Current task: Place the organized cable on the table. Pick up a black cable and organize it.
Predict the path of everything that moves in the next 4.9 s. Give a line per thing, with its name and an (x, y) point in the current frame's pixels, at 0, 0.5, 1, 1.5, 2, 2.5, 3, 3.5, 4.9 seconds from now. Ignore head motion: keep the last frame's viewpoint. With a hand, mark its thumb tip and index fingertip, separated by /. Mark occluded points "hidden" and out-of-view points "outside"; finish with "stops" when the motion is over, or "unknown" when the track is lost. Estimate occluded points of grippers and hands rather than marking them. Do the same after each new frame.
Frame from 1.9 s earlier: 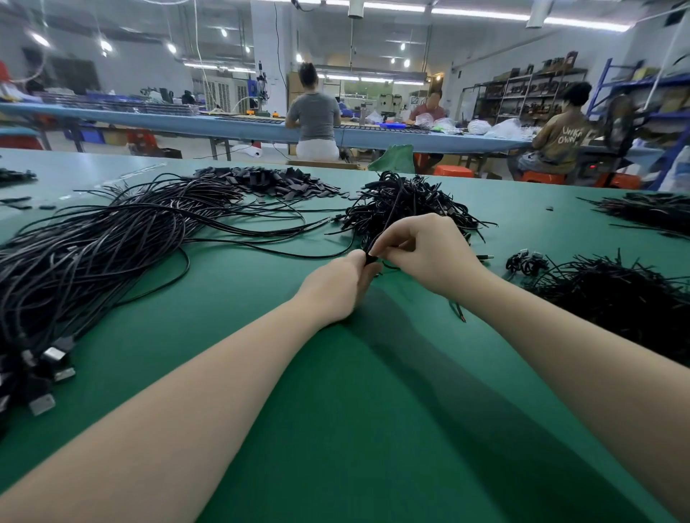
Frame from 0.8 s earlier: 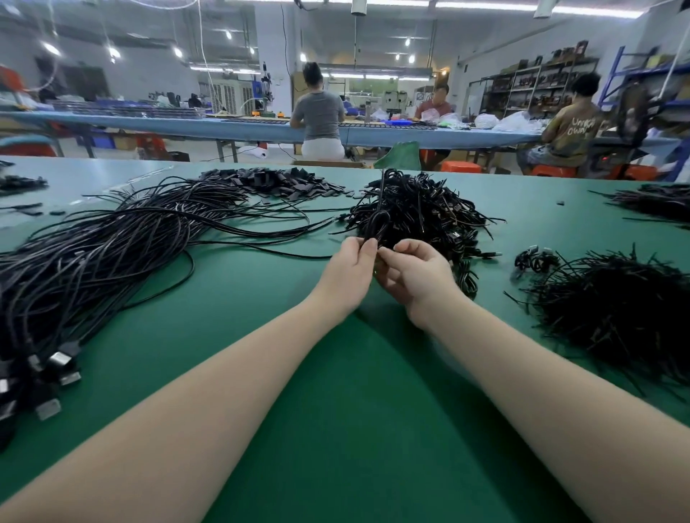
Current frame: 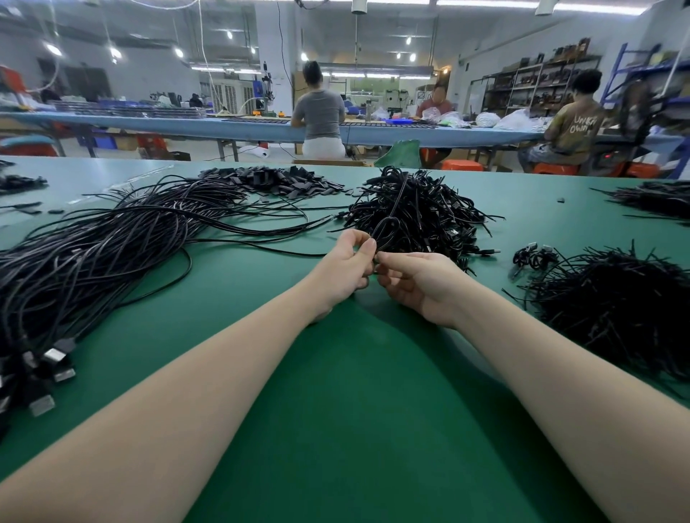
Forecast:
black USB cable: (381, 239) (363, 267) (375, 237) (373, 237) (380, 244) (383, 240) (387, 255) (379, 242) (434, 122)
black twist tie: (376, 262) (379, 255) (387, 231) (381, 229) (389, 232) (389, 233) (391, 237) (388, 229) hidden
left hand: (371, 239)/(375, 245) (377, 248)/(375, 269) (364, 243)/(399, 223) (380, 219)/(378, 225) (366, 256)/(392, 226) (382, 226)/(364, 216) (378, 269)/(398, 235) (382, 230)/(387, 223) (352, 252)/(356, 221)
right hand: (375, 257)/(376, 260) (387, 254)/(388, 260) (389, 235)/(389, 238) (389, 233)/(385, 239) (398, 236)/(390, 234) (405, 232)/(400, 234) (401, 236)/(397, 235) (396, 232)/(391, 233) (445, 121)/(439, 131)

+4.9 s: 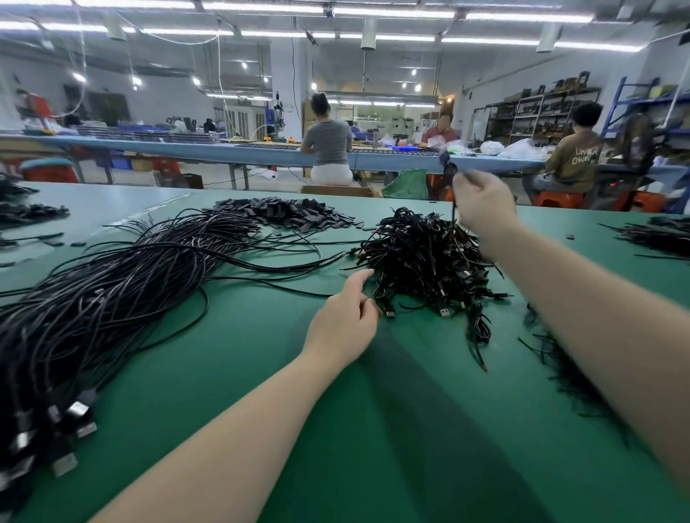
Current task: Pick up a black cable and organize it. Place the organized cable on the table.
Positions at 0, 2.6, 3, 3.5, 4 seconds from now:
black USB cable: hidden (388, 204) (469, 349) (447, 377) (451, 384)
left hand: (368, 298)/(372, 266) (390, 154)/(382, 160) (399, 268)/(397, 256) (359, 225)/(386, 250) (345, 185)/(359, 202)
right hand: (460, 175)/(454, 182) (375, 256)/(391, 218) (459, 234)/(451, 253) (400, 268)/(392, 285) (376, 313)/(365, 337)

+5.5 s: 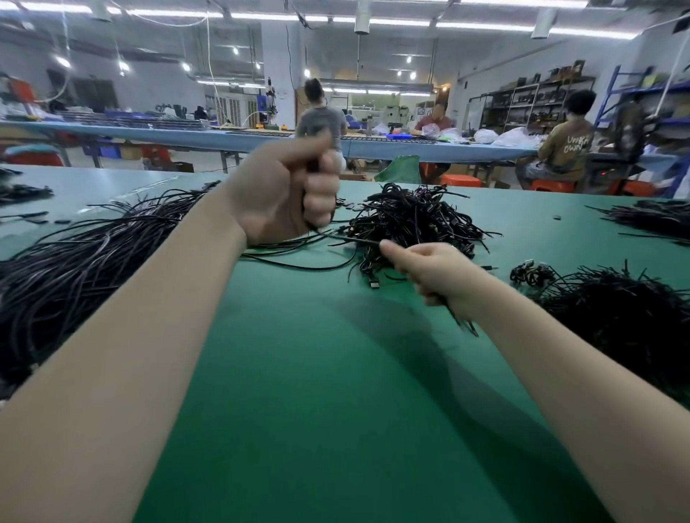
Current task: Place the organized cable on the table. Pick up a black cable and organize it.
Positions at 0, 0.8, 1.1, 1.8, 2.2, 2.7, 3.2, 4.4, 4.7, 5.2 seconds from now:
black USB cable: (321, 229) (357, 245) (358, 256) (367, 263) (373, 249) (375, 252) (387, 277) (350, 253) (359, 246) (365, 260)
black twist tie: hidden hidden hidden hidden hidden hidden hidden hidden (431, 239) (375, 250)
left hand: (343, 140)/(335, 167) (367, 196)/(372, 210) (376, 218)/(383, 237) (375, 227)/(391, 242) (379, 226)/(399, 241) (382, 241)/(391, 257) (374, 281)/(389, 256) (350, 258)/(340, 282) (364, 255)/(356, 275) (373, 265)/(358, 280)
right hand: (376, 242)/(394, 276) (369, 243)/(362, 251) (370, 274)/(368, 266) (358, 258)/(359, 278) (369, 256)/(368, 265) (378, 258)/(378, 275) (389, 279)/(396, 295) (532, 295)/(537, 289) (425, 233)/(428, 237) (374, 247)/(370, 245)

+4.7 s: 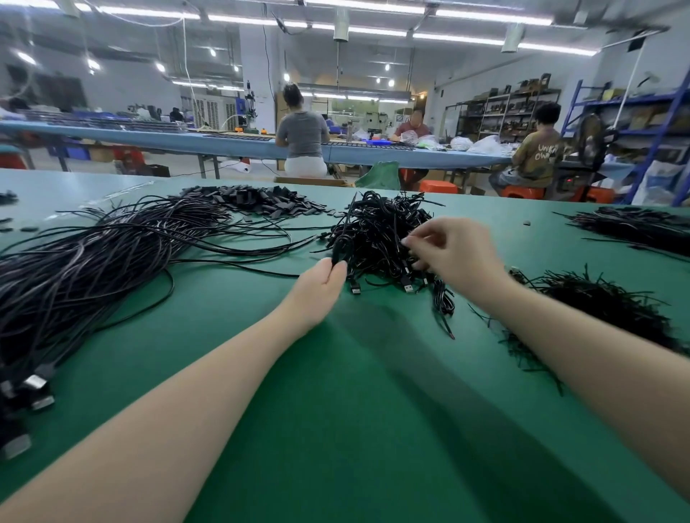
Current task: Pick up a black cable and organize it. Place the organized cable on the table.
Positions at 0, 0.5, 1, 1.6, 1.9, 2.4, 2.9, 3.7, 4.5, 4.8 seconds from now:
black USB cable: (340, 253) (346, 266) (367, 271) (358, 254) (349, 259) (358, 261) (350, 291) (351, 271) (361, 261) (368, 260)
black twist tie: (408, 246) (355, 257) (359, 261) (363, 261) (352, 270) (359, 275) (361, 273) (359, 265) (365, 254) (374, 252)
left hand: (344, 262)/(336, 282) (353, 272)/(339, 287) (355, 275)/(347, 269) (362, 258)/(361, 259) (349, 260)/(348, 274) (354, 265)/(359, 275) (366, 267)/(362, 288) (354, 252)/(345, 241) (354, 251)/(353, 230) (360, 276)/(377, 246)
right hand: (402, 240)/(405, 244) (354, 255)/(350, 252) (358, 253)/(369, 259) (363, 257)/(369, 271) (352, 269)/(345, 278) (355, 278)/(352, 284) (375, 281)/(376, 283) (366, 264)/(361, 266) (379, 260)/(378, 261) (381, 253)/(379, 252)

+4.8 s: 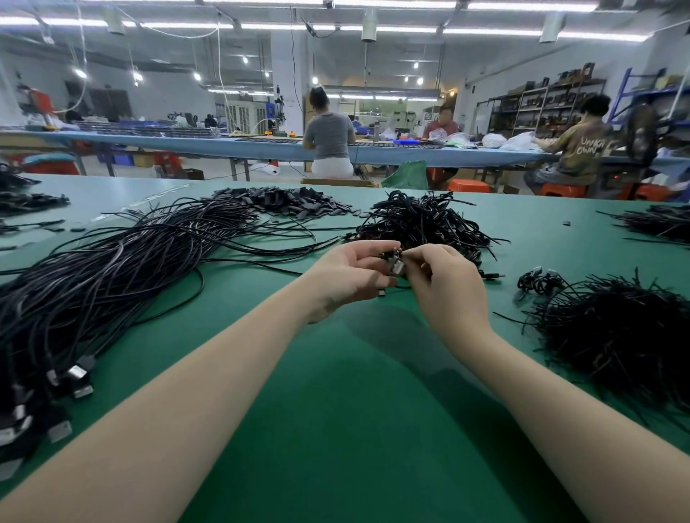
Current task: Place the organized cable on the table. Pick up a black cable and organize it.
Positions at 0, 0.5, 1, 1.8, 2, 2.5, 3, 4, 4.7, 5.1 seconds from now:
black USB cable: (394, 262) (381, 266) (379, 286) hidden hidden hidden hidden hidden hidden hidden
black USB cable: hidden hidden hidden hidden hidden hidden hidden (423, 321) (366, 327) (374, 315)
black twist tie: (400, 253) (389, 259) (384, 282) hidden hidden hidden hidden hidden hidden hidden
left hand: (385, 278)/(403, 248) (386, 249)/(372, 233) (378, 273)/(394, 271) (350, 264)/(356, 258) (305, 263)/(302, 257) (83, 278)/(52, 277) outside (363, 274)/(357, 263) (344, 232)/(357, 226) (354, 212)/(374, 221)
right hand: (408, 255)/(405, 253) (405, 261)/(404, 264) (383, 286)/(380, 275) (380, 273)/(379, 229) (368, 298)/(371, 273) (368, 296)/(369, 282) (366, 280)/(376, 251) (441, 216)/(433, 244) (336, 296)/(330, 302) (335, 269)/(332, 279)

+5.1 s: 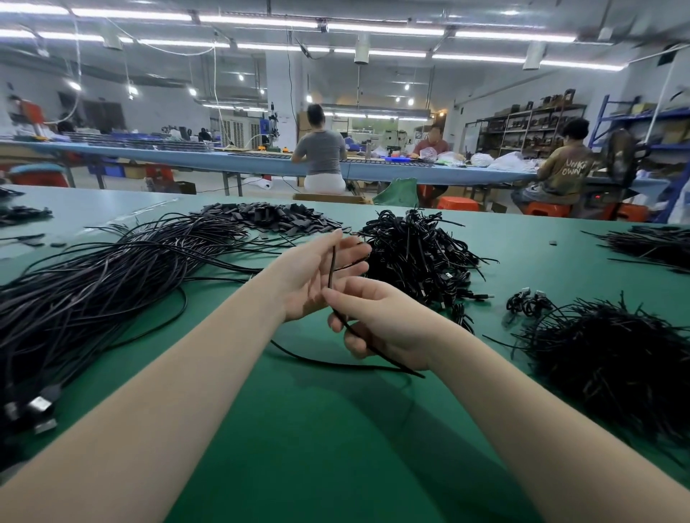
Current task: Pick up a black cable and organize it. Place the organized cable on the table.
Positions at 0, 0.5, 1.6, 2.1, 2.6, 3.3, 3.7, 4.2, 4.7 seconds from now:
black USB cable: (361, 339) (356, 337) (331, 300) (310, 221) (341, 260) (352, 284) (353, 288) (362, 280) (383, 296)
left hand: (342, 233)/(362, 242) (336, 223)/(366, 246) (371, 265)/(381, 318) (310, 168)/(336, 172) (344, 217)/(376, 244) (356, 241)/(367, 257) (352, 252)/(367, 268) (366, 256)/(386, 278) (374, 297)/(372, 280)
right hand: (321, 292)/(319, 302) (321, 306)/(303, 321) (360, 260)/(382, 286) (343, 296)/(346, 332) (366, 238)/(347, 252) (354, 291)/(353, 299) (358, 288)/(347, 303) (359, 287)/(365, 311) (389, 294)/(398, 301)

